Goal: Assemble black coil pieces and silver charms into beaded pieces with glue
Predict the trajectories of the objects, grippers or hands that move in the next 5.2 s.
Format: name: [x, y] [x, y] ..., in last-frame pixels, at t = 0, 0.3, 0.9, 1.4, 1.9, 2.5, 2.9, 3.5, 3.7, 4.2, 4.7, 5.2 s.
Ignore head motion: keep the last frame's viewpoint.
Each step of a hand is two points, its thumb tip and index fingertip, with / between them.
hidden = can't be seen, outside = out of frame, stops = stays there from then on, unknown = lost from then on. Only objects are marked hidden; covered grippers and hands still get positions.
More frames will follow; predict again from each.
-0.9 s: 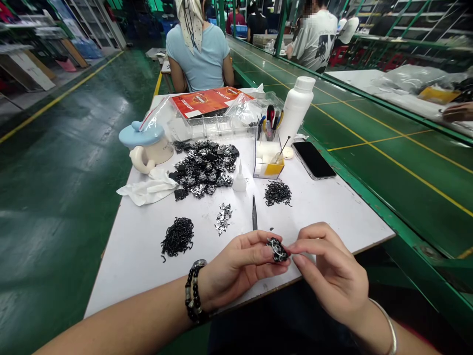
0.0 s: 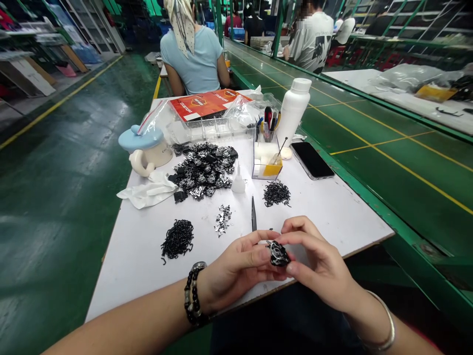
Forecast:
black and silver ornament: [278, 253] [284, 254] [279, 267] [275, 262] [273, 254] [271, 252] [271, 259] [276, 259] [274, 256] [271, 253] [271, 255] [264, 243]
small translucent glue bottle: [238, 181] [238, 181] [238, 181] [238, 181] [238, 181] [238, 181] [238, 181] [238, 181] [238, 181] [238, 181] [240, 181] [280, 175]
left hand: [274, 251]/[284, 239] [277, 279]/[288, 241] [271, 270]/[290, 265] [271, 268]/[277, 260] [274, 270]/[274, 256] [270, 268]/[272, 256] [261, 259]/[272, 259] [285, 269]/[278, 254] [280, 264]/[274, 251] [273, 265]/[267, 250] [269, 262]/[263, 248] [262, 246]/[257, 239]
right hand: [285, 264]/[277, 243] [293, 257]/[281, 247] [285, 264]/[276, 259] [271, 274]/[268, 259] [269, 266]/[261, 245] [269, 265]/[263, 238] [282, 262]/[269, 244] [283, 252]/[285, 266] [280, 246]/[283, 263] [281, 226]/[277, 225] [237, 186]/[247, 184] [284, 159]/[284, 176]

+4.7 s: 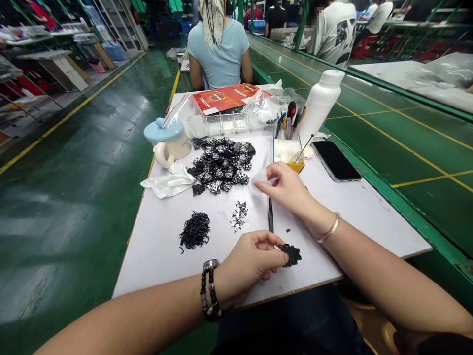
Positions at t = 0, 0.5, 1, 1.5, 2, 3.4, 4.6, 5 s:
black and silver ornament: [290, 255] [284, 242] stops
small translucent glue bottle: [260, 177] [310, 173] [297, 185] [297, 185] [298, 185] [313, 176] [260, 177] [260, 177]
thin black rod: [305, 147] [305, 147] [305, 147] [305, 147] [305, 147] [305, 147] hidden [313, 210]
left hand: [289, 262]/[282, 248] [282, 246]/[275, 238] stops
right hand: [256, 182]/[267, 180] [316, 156]/[311, 174] [292, 180]/[296, 190] [292, 180]/[298, 191] [291, 181]/[297, 192] [315, 168]/[311, 179] unknown

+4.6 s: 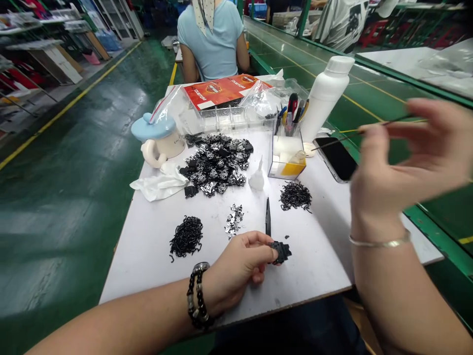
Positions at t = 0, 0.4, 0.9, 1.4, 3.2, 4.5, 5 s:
thin black rod: hidden [315, 222] [324, 233] [323, 242] hidden [320, 238] [320, 238]

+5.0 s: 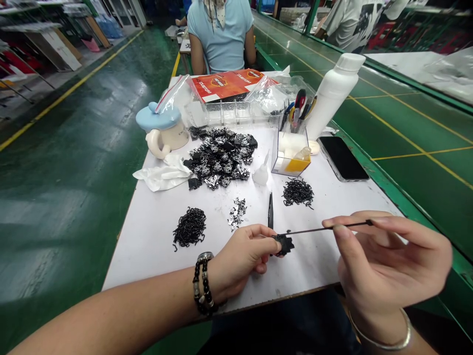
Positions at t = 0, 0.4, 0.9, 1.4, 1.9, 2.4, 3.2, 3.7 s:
black and silver ornament: [284, 245] [283, 244] [283, 245] [283, 244] [283, 245] [283, 246] [273, 221] [274, 221]
thin black rod: [327, 229] [321, 229] [329, 241] [357, 222] [327, 141] [315, 144] [311, 147] [311, 147]
left hand: [282, 250]/[275, 238] [283, 250]/[275, 239] [282, 249]/[275, 240] [282, 249]/[275, 238] [281, 250]/[274, 239] [281, 250]/[276, 237] [273, 219]/[265, 213] [276, 214]/[267, 212]
right hand: [332, 229]/[382, 221] [332, 229]/[382, 221] [336, 239]/[383, 232] [360, 217]/[443, 210] [333, 136]/[352, 117] [317, 146]/[325, 135] [275, 224]/[271, 209] [275, 221]/[273, 208]

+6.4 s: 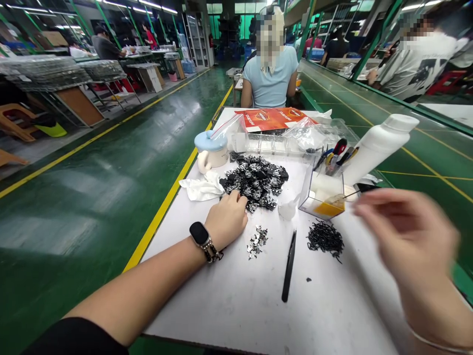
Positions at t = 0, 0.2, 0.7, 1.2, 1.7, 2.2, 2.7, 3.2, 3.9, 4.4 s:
small translucent glue bottle: [287, 209] [288, 208] [326, 205] [379, 207] [378, 250] [366, 248] [367, 248] [364, 247] [365, 246] [353, 216]
black and silver ornament: hidden hidden [275, 229] [289, 254] [294, 257] [294, 255] [295, 255] [294, 255] [294, 256] [296, 261]
left hand: [244, 211]/[245, 207] [245, 210]/[245, 210] [279, 239]/[274, 222] [295, 268]/[291, 244] [297, 259]/[292, 246] [298, 254]/[293, 245] [298, 254]/[293, 245] [297, 254]/[294, 245] [298, 255]/[295, 246] [299, 261]/[295, 249]
right hand: [364, 223]/[362, 207] [286, 215]/[294, 202] [315, 203]/[326, 206] [396, 199]/[378, 214] [383, 255]/[373, 246] [370, 257]/[360, 248] [366, 257]/[358, 246] [366, 256]/[358, 247] [371, 255]/[361, 247] [351, 216]/[367, 218]

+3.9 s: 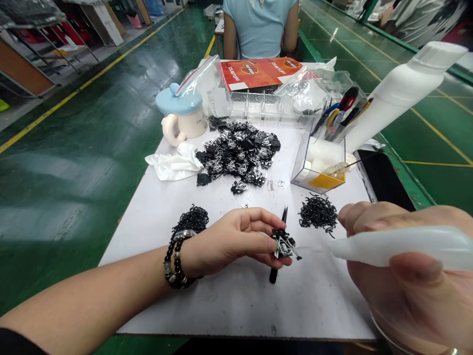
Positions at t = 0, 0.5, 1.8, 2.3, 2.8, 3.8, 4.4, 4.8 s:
small translucent glue bottle: [403, 248] [372, 194] [281, 188] stops
black and silver ornament: [284, 245] [286, 251] [302, 325] [291, 282] [281, 257] [274, 237] [271, 234] [272, 232]
small silver charm: hidden hidden hidden [265, 216] [276, 221] hidden [277, 236] [276, 232]
left hand: [288, 246]/[284, 231] [289, 253]/[285, 234] outside/[320, 319] [295, 307]/[309, 275] [286, 277]/[291, 243] [284, 254]/[287, 222] [277, 251]/[291, 220] [279, 246]/[273, 218]
right hand: [405, 258]/[381, 239] [365, 193]/[386, 194] [253, 225]/[251, 225] [270, 213]/[272, 221] [280, 216]/[284, 224] [290, 230]/[279, 222] [282, 237]/[278, 231] [281, 228]/[277, 227]

